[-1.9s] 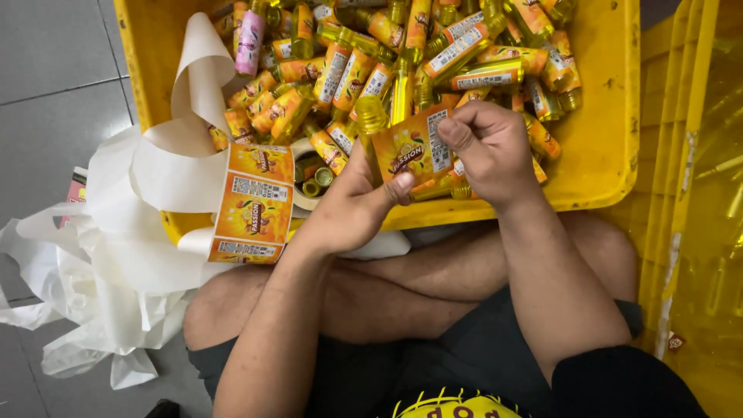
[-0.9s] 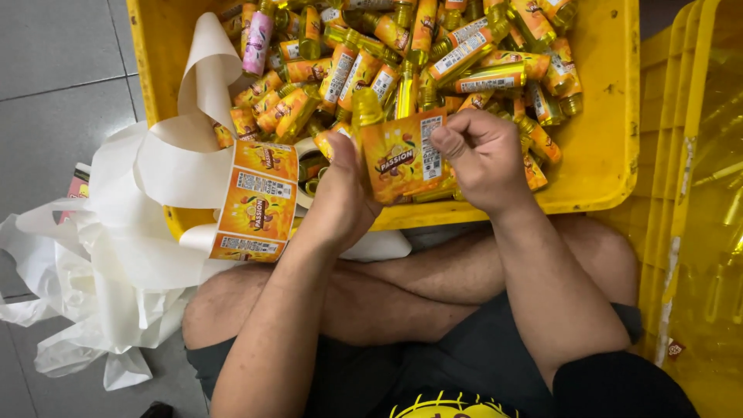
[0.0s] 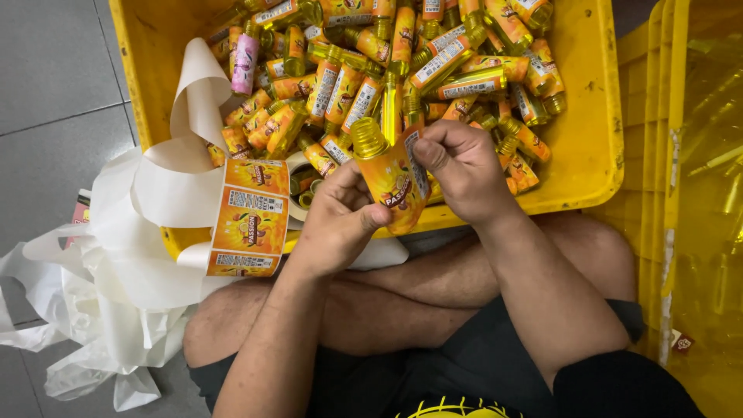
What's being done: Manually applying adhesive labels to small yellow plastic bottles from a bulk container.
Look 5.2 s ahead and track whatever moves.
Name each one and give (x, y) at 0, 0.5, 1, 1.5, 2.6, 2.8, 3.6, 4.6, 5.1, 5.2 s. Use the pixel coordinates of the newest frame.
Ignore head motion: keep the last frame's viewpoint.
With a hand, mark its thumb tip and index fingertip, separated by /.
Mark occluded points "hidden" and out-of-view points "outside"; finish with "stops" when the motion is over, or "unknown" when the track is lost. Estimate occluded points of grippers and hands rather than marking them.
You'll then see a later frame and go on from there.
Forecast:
strip of orange labels on white backing: (251, 219) (251, 219) (251, 219) (251, 219) (273, 200) (297, 189) (263, 174) (273, 210) stops
orange Passion label: hidden hidden hidden hidden hidden hidden (299, 222) (522, 238) outside outside
left hand: (390, 213)/(392, 169) (390, 200)/(388, 152) (372, 182)/(389, 155) (387, 193)/(375, 167) (254, 222)/(242, 209) (288, 226)/(277, 192) (282, 250)/(274, 212) (533, 302)/(506, 219) outside outside
right hand: (416, 136)/(420, 168) (411, 139)/(412, 171) (399, 147)/(407, 173) (381, 186)/(399, 165) (354, 209)/(352, 155) (340, 198)/(337, 156) (306, 235)/(295, 214) (505, 267)/(523, 249) (741, 318)/(735, 300) outside

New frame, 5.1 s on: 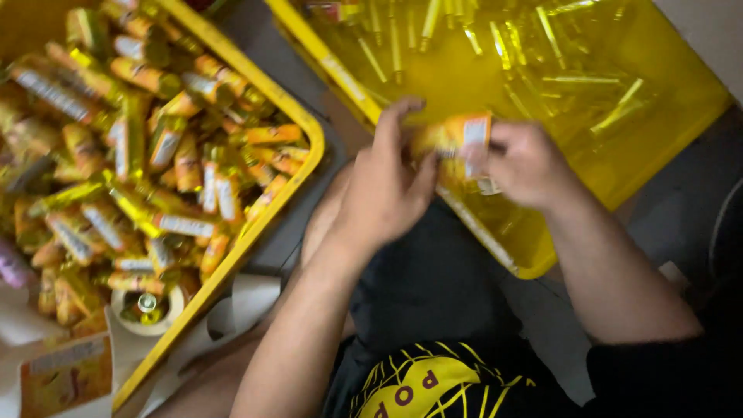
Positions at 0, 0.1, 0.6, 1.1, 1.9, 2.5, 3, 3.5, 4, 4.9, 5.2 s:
orange Passion label: (453, 147) (479, 96) (563, 19) outside (341, 79) (34, 201) (106, 298) (124, 311) (106, 327) stops
small yellow plastic bottle: hidden hidden hidden hidden (277, 114) (30, 335) (54, 339) (64, 336) (51, 349) (39, 355) (54, 349)
left hand: (425, 165)/(414, 103) (452, 119)/(435, 57) (450, 38)/(443, 24) (439, 67)/(420, 21) (217, 301)/(186, 285) (31, 361)/(8, 345) (47, 361)/(44, 313) (45, 354)/(62, 302) (29, 366)/(32, 311) (37, 381)/(41, 330) (48, 376)/(53, 323)
right hand: (472, 157)/(462, 146) (494, 102)/(485, 94) (573, 34)/(563, 29) (571, 27)/outside (283, 103)/(235, 23) (96, 329)/(79, 189) (102, 291)/(98, 283) (113, 297)/(126, 303) (114, 300)/(126, 305) (120, 301)/(125, 303) (107, 307)/(123, 313)

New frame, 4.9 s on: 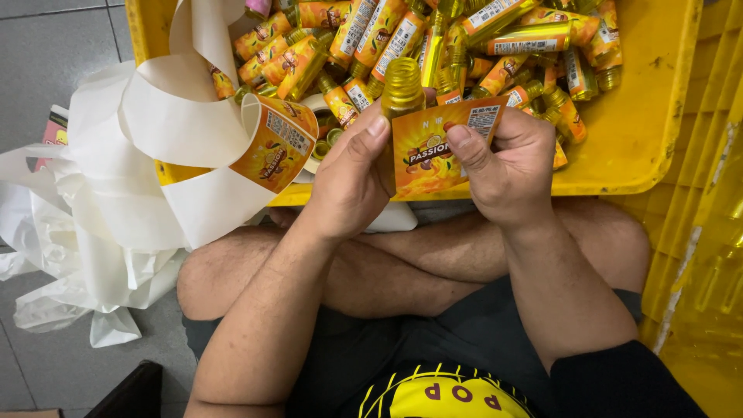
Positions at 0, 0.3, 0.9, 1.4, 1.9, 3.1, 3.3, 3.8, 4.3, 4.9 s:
orange Passion label: (445, 147) (443, 150) (441, 157) (445, 163) (439, 162) (452, 172) (451, 178) (449, 166) (447, 147) (437, 139)
small yellow plastic bottle: (403, 118) (402, 122) (410, 134) (413, 138) (401, 144) (436, 159) (438, 163) (439, 150) (441, 129) (425, 123)
left hand: (382, 140)/(422, 97) (381, 140)/(420, 97) (429, 215)/(437, 115) (437, 199)/(443, 134) (396, 149)/(420, 125) (440, 208)/(446, 133) (437, 209)/(447, 150) (434, 181)/(445, 135) (424, 165)/(413, 101) (435, 162)/(433, 117)
right hand: (462, 134)/(453, 137) (457, 131)/(452, 146) (481, 114)/(496, 174) (486, 130)/(491, 168) (481, 126)/(470, 170) (483, 121)/(482, 158) (482, 122)/(481, 160) (467, 123)/(464, 155) (467, 113)/(475, 140) (454, 118)/(473, 149)

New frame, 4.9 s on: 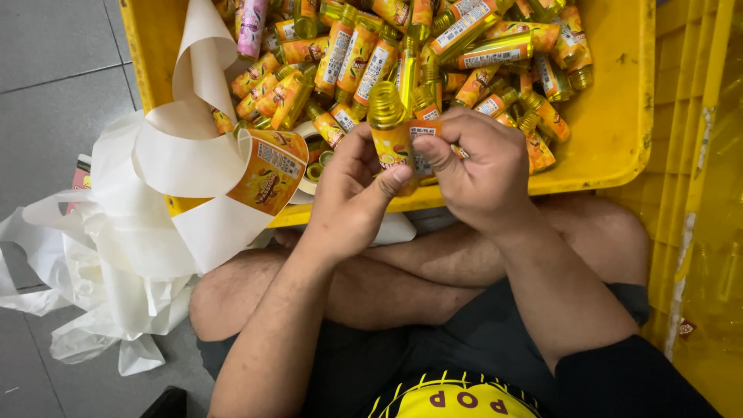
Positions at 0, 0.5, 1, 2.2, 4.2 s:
strip of orange labels on white backing: (269, 172) (269, 172) (269, 172) (269, 172) (282, 162)
orange Passion label: (405, 151) (402, 152) (400, 145) (367, 165) hidden
small yellow plastic bottle: (392, 137) (385, 131) (385, 129) (355, 152) hidden
left hand: (407, 172)/(403, 130) (401, 159)/(391, 118) (400, 172)/(386, 122) (352, 146)/(382, 136) (8, 155)/(16, 176)
right hand: (413, 131)/(439, 157) (411, 141)/(435, 161) (424, 135)/(420, 136) (390, 163)/(395, 118) unknown

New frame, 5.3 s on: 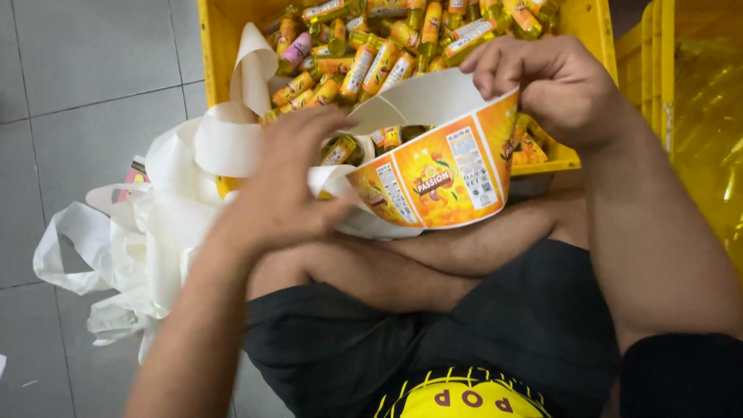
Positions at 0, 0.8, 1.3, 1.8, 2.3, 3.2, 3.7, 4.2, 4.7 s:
strip of orange labels on white backing: (432, 174) (421, 111) (407, 102) (398, 94) (388, 118) (332, 148) (328, 157) (346, 122) (346, 122)
orange Passion label: (381, 193) (381, 152) (388, 149) (392, 139) (436, 114) (490, 76) (483, 77) (422, 108) (599, 193)
left hand: (346, 196)/(343, 125) (365, 168)/(378, 156) (371, 173)/(368, 163) (382, 168)/(377, 155) (323, 175)/(326, 154) (288, 190)/(295, 140) (287, 213)/(279, 176) (440, 181)/(403, 104) (583, 209)/(610, 155)
right hand: (527, 104)/(514, 106) (373, 177)/(387, 131) (399, 142)/(386, 126) (386, 156)/(381, 133) (466, 106)/(459, 114) (521, 74)/(514, 84) (513, 69)/(506, 82) (424, 145)/(429, 135) (613, 202)/(614, 219)

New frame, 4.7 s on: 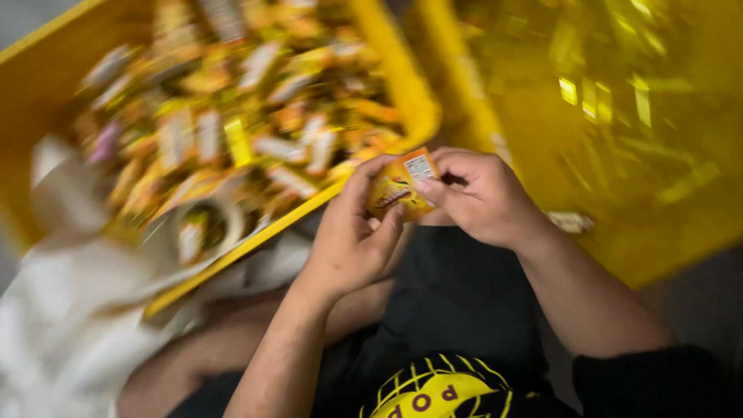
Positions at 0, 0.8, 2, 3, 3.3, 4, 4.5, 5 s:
orange Passion label: (403, 186) (625, 36) (440, 132) (561, 48) (591, 34) (201, 182) (268, 143) (261, 163)
small yellow plastic bottle: hidden hidden (324, 179) (419, 90) (349, 138) (148, 205) (211, 173) (218, 177)
left hand: (398, 207)/(392, 151) (565, 95)/(552, 81) (391, 194)/(352, 165) (466, 117)/(435, 105) (374, 165)/(372, 147) (162, 224)/(129, 189) (197, 190)/(198, 160) (193, 182)/(193, 154)
right hand: (417, 188)/(431, 198) (556, 76)/(620, 52) (454, 140)/(447, 149) (496, 123)/(567, 55) (551, 91)/(609, 42) (209, 182)/(198, 158) (270, 145)/(268, 127) (260, 152)/(257, 142)

